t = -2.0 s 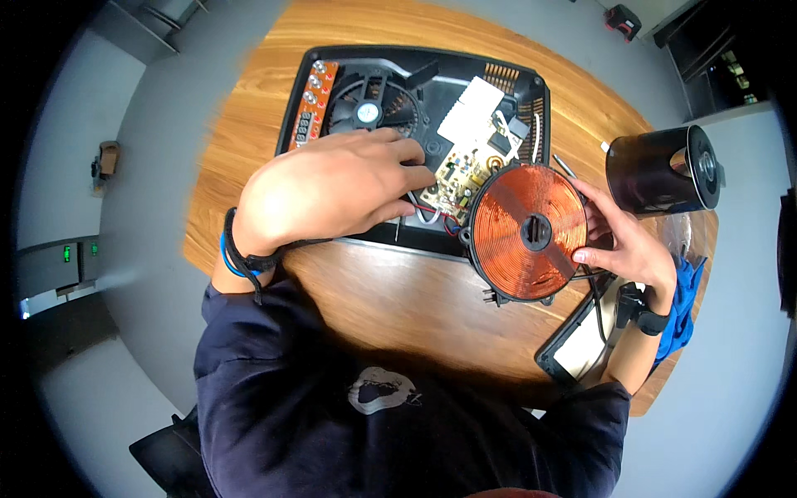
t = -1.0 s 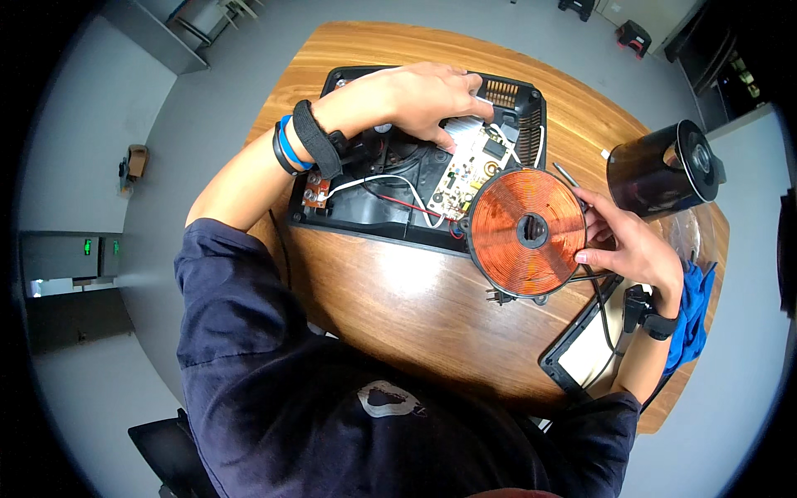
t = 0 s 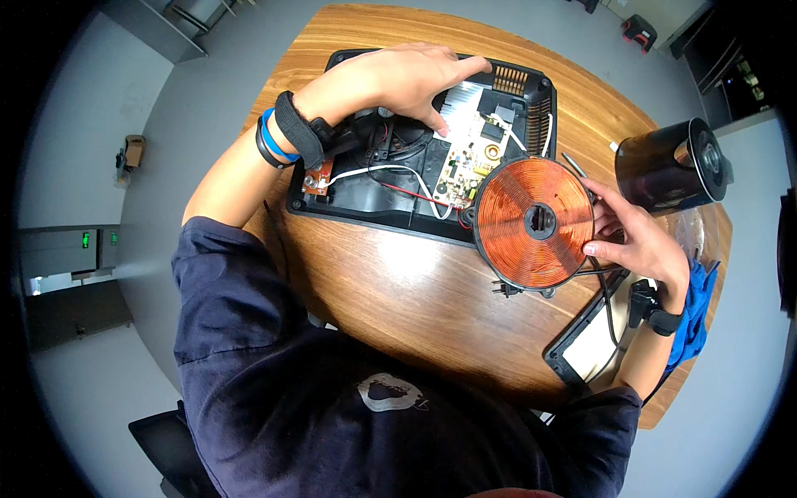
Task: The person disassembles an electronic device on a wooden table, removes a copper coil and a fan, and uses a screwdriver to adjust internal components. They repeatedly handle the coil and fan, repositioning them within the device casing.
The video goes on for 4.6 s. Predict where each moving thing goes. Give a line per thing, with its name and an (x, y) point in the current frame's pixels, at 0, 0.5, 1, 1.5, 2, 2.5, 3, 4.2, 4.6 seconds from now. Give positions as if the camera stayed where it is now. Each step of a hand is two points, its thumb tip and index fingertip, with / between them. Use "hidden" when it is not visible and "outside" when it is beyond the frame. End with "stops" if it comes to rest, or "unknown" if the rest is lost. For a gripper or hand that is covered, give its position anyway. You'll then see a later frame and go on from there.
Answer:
circuit board with heatsink: (473, 148) (474, 149) (477, 131) stops
left hand: (440, 128)/(483, 70) (444, 134)/(478, 101) (449, 161)/(497, 109) (473, 267)/(510, 238) (461, 271)/(497, 239) (461, 274)/(492, 242) (466, 274)/(494, 242) stops
right hand: (584, 254)/(580, 181) (585, 252)/(580, 177) (598, 238)/(595, 184) (685, 229)/(689, 219) (696, 240)/(697, 227) (677, 245)/(682, 237) (676, 243)/(680, 237) (678, 241)/(682, 230) (680, 235)/(682, 233)

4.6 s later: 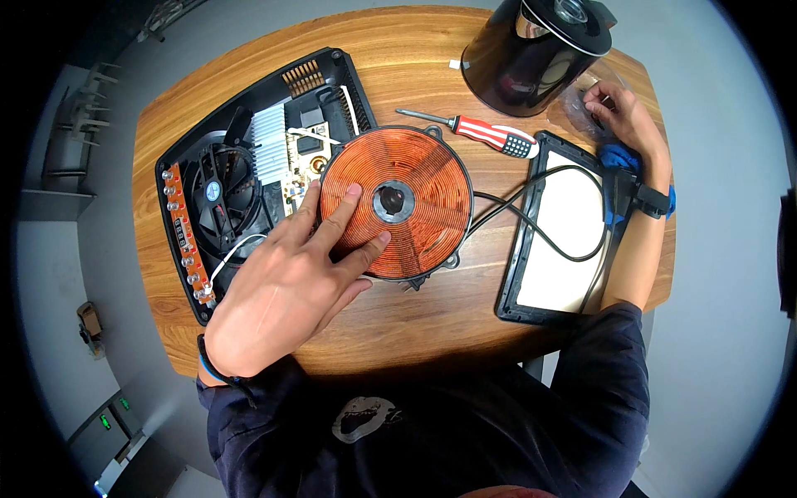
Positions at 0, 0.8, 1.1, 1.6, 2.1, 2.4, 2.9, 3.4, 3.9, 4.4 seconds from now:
small metal screw: hidden hidden hidden hidden hidden hidden hidden hidden (296, 212) (279, 215)
left hand: (362, 287)/(373, 240) (360, 286)/(373, 239) (360, 286)/(371, 240) (362, 286)/(375, 240) (360, 286)/(371, 241) (348, 284)/(370, 234) (302, 287)/(322, 229) (290, 254)/(292, 208) (283, 236)/(272, 221) (274, 218)/(262, 216)
right hand: (589, 106)/(591, 102) (630, 100)/(603, 123) (603, 102)/(594, 106) (603, 113)/(594, 108) (591, 110)/(587, 97) (584, 102)/(584, 97) (613, 110)/(612, 105) (434, 149)/(426, 139) (312, 219)/(304, 197) (436, 103)/(445, 87)

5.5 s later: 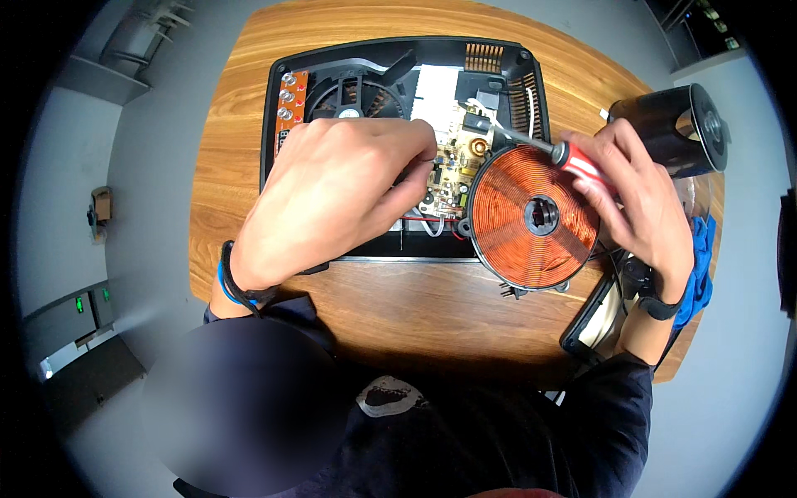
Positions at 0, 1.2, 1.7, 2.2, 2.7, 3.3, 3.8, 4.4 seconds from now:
screwdriver with stars-and-stripes handle: (570, 158) (549, 190) (549, 190) (546, 194) (547, 195) (551, 187) (578, 170) (608, 159)
small metal screw: hidden (445, 172) (445, 172) (444, 180) (444, 183) (443, 173) (486, 147) (512, 126)
left hand: (420, 172)/(416, 158) (429, 180)/(428, 165) (427, 181)/(426, 165) (425, 187)/(422, 173) (426, 191)/(426, 174) (405, 187)/(417, 142) (397, 210)/(392, 180) (363, 257)/(369, 220)
right hand: (582, 183)/(573, 141) (567, 213)/(551, 167) (564, 215)/(552, 170) (564, 217)/(553, 174) (563, 218)/(552, 175) (567, 212)/(559, 172) (589, 192)/(584, 160) (617, 182)/(612, 146)

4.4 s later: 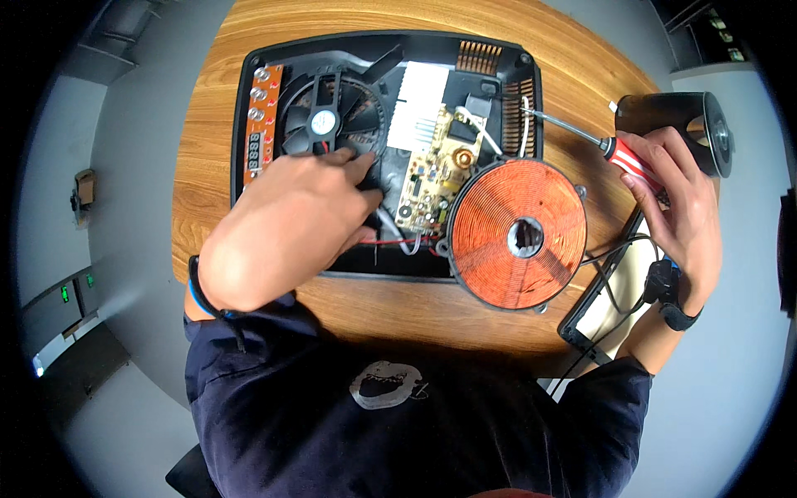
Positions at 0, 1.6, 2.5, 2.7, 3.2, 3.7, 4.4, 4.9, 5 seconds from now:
round copper induction coil: (518, 234) (518, 234) (518, 234) (518, 234) (518, 234) (518, 234) (524, 234) (436, 140) (427, 139)
screwdriver with stars-and-stripes handle: (619, 153) (587, 148) (626, 176) (622, 187) (599, 176) (594, 167) stops
small metal screw: (524, 110) (489, 123) hidden hidden hidden hidden hidden hidden hidden
left hand: (362, 239)/(368, 199) (374, 251)/(426, 188) (439, 295)/(513, 246) (440, 281)/(509, 243) (391, 282)/(473, 231) (356, 281)/(398, 216) (355, 274)/(388, 211) (343, 183)/(413, 95) (343, 165)/(405, 103)
right hand: (628, 176)/(625, 141) (615, 171)/(604, 132) (635, 197)/(641, 177) (627, 204)/(636, 187) (605, 190)/(615, 172) (604, 208)/(593, 159) (585, 202)/(563, 175) (488, 76)/(471, 44) (485, 84)/(467, 34)

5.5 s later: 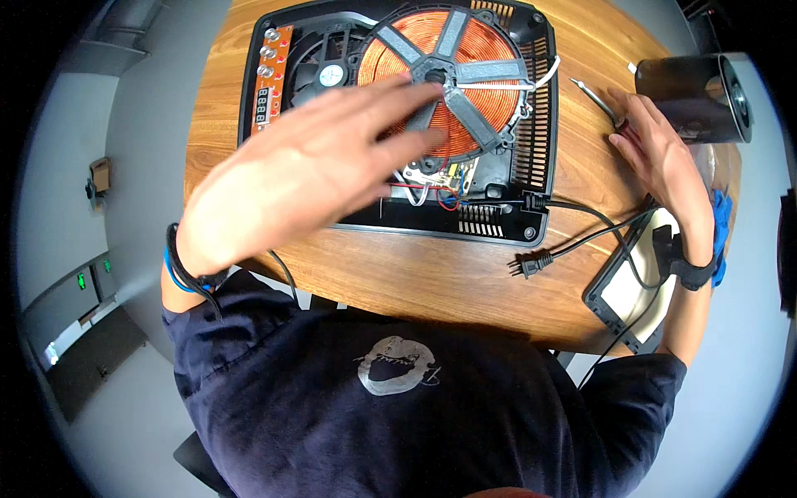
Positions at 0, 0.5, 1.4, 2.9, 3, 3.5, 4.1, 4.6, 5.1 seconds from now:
round copper induction coil: (440, 82) (445, 77) (453, 77) (481, 77) (489, 69) (520, 168) (530, 194) (545, 188) (541, 187)
circuit board with heatsink: (446, 176) (446, 176) (446, 176) (446, 176) (446, 176) (446, 176) (472, 102) (471, 111) (461, 112)
left hand: (372, 177)/(436, 125) (401, 166)/(489, 148) (402, 132)/(492, 121) (339, 232)/(385, 204) (335, 231)/(376, 200) (308, 167)/(337, 120) (414, 79)/(491, 39) (421, 83)/(477, 55) (407, 82)/(460, 51)
right hand: (620, 136)/(615, 95) (624, 136)/(612, 104) (624, 133)/(615, 105) (509, 46)/(501, 24) (529, 36)/(520, 17) (584, 134)/(586, 118) (594, 197)/(583, 170) (609, 192)/(607, 165) (602, 197)/(597, 167)

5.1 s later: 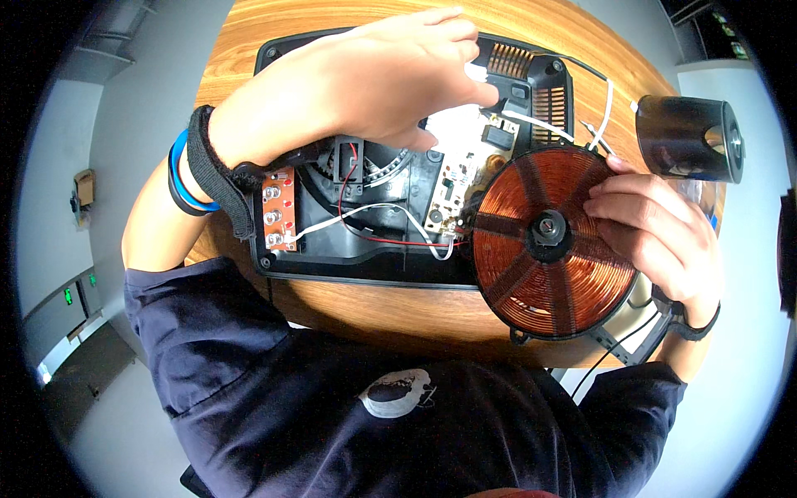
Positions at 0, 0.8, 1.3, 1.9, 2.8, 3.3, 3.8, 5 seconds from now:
round copper induction coil: (554, 242) (547, 231) (570, 220) (577, 201) (582, 200) (569, 161) (573, 170) (571, 201)
circuit board with heatsink: (470, 152) (464, 150) (471, 149) (473, 146) (474, 146) (462, 134) (470, 132) (464, 127)
left hand: (421, 124)/(477, 94) (415, 120)/(469, 88) (429, 119)/(462, 83) (426, 109)/(462, 78) (425, 119)/(461, 70) (419, 113)/(453, 68) (431, 123)/(460, 74) (429, 101)/(471, 39)
right hand: (608, 252)/(609, 232) (602, 243)/(601, 220) (619, 206)/(629, 195) (620, 189)/(633, 170) (633, 184)/(641, 164) (618, 148)/(630, 124) (620, 168)/(633, 142) (626, 178)/(623, 160)

